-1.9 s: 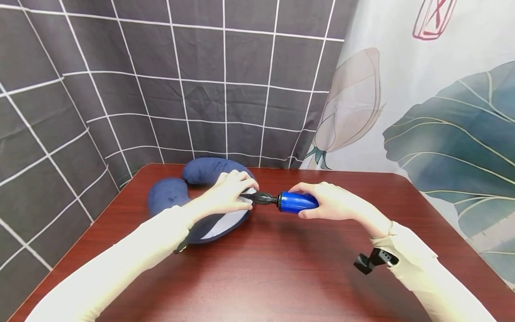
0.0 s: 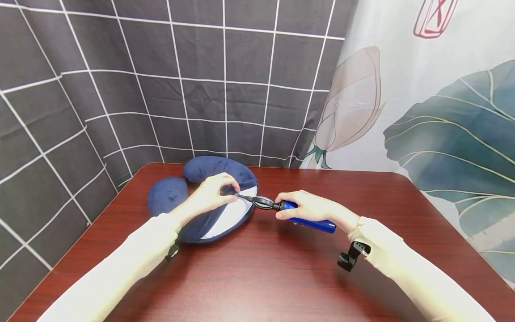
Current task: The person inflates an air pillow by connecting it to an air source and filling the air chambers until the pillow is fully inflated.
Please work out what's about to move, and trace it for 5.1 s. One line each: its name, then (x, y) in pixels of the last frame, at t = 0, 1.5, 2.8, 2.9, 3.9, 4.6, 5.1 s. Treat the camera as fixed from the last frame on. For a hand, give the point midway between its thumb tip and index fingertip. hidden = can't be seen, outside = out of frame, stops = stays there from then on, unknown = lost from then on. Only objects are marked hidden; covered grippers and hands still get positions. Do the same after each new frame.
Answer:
navy U-shaped neck pillow: (216, 206) (227, 207) (231, 211) stops
blue hand pump with black nozzle: (291, 212) (331, 195) (341, 197) stops
left hand: (240, 196) (253, 195) (261, 199) (260, 199) (256, 196) stops
right hand: (278, 213) (320, 197) (331, 197) (328, 194) (267, 193) (265, 201) (262, 201)

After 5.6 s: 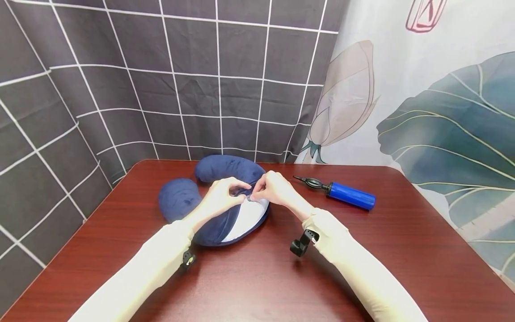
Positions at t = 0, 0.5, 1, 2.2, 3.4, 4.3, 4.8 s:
left hand: (250, 192) (250, 193) (251, 191) (249, 196) (259, 203) (269, 196) (270, 197)
right hand: (255, 197) (256, 198) (256, 190) (269, 206) (271, 209) (278, 191) (281, 192)

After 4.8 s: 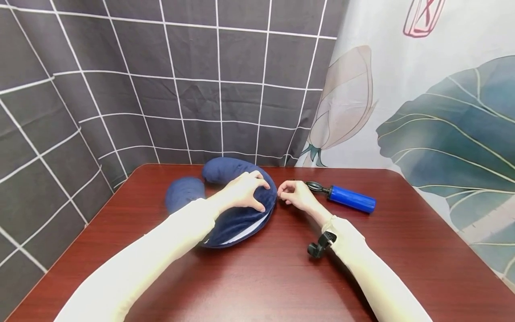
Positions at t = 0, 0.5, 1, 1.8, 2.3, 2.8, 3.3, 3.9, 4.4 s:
left hand: (270, 200) (271, 200) (271, 201) (252, 215) (250, 223) (251, 221) (253, 218) (255, 212) (244, 219)
right hand: (282, 195) (282, 202) (279, 209) (271, 212) (271, 217) (270, 221) (266, 223) (271, 211) (272, 214)

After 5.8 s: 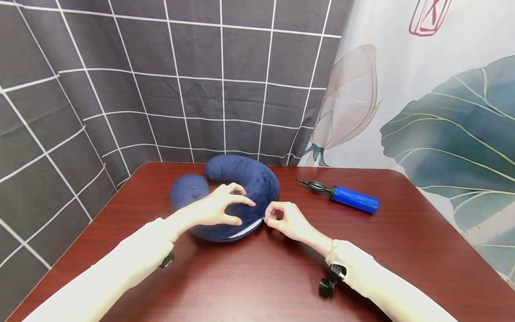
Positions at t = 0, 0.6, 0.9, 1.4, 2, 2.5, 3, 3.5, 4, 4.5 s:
left hand: (250, 216) (257, 213) (258, 214) (256, 210) (243, 219) (244, 219) (246, 218) (253, 212) (251, 212) (226, 215)
right hand: (269, 222) (273, 219) (270, 224) (267, 221) (271, 215) (266, 223) (258, 232) (265, 222) (258, 229) (258, 229)

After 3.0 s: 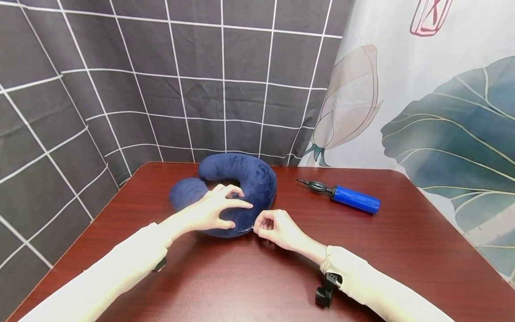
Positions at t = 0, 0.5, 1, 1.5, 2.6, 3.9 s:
navy U-shaped neck pillow: (240, 197) (238, 192) (238, 192) (239, 191) (235, 186) (240, 183)
left hand: (246, 218) (254, 212) (252, 212) (227, 215) (237, 212) (220, 212)
right hand: (258, 232) (265, 222) (259, 229) (258, 229) (262, 223) (280, 214)

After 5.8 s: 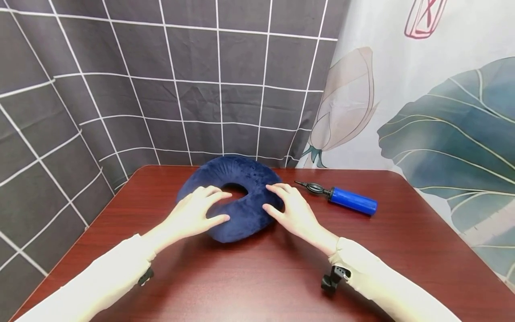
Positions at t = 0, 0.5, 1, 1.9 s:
left hand: (232, 208) (227, 196) (223, 196) (217, 195)
right hand: (268, 197) (267, 197) (275, 189) (277, 179)

